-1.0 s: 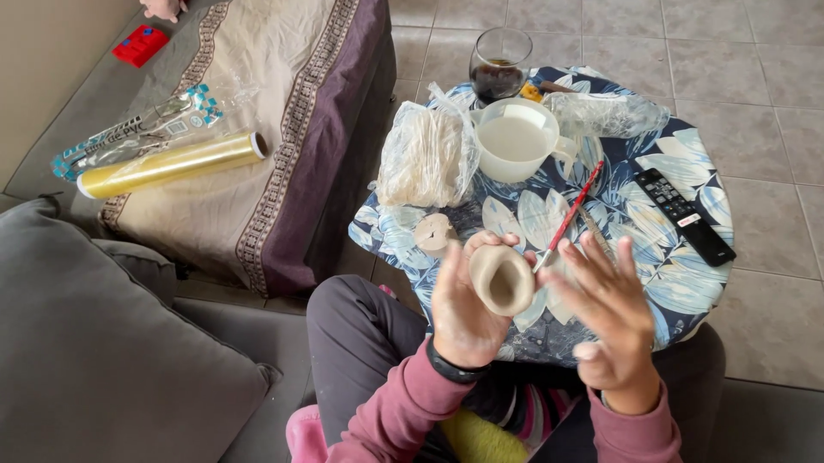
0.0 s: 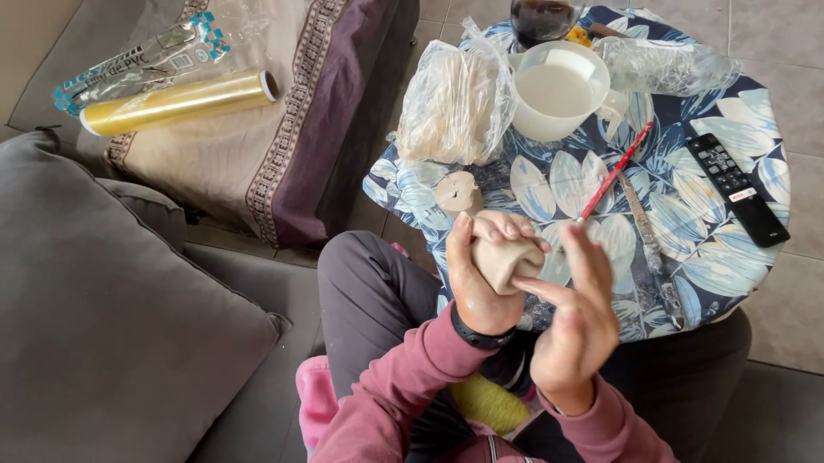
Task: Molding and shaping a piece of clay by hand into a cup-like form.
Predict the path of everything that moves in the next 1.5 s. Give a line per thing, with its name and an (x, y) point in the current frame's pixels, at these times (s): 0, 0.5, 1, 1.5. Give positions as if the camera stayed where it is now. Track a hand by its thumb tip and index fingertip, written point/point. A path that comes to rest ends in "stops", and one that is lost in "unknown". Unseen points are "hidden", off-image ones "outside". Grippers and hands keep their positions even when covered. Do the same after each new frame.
cup-shaped piece of beige clay: (506, 260) (483, 251) (529, 253) (507, 247)
left hand: (461, 219)/(494, 243) (436, 215)/(468, 230) (493, 201)/(518, 223) (468, 203)/(495, 220)
right hand: (583, 311)/(519, 281) (498, 309)/(479, 267) (555, 287)/(537, 248) (514, 321)/(499, 262)

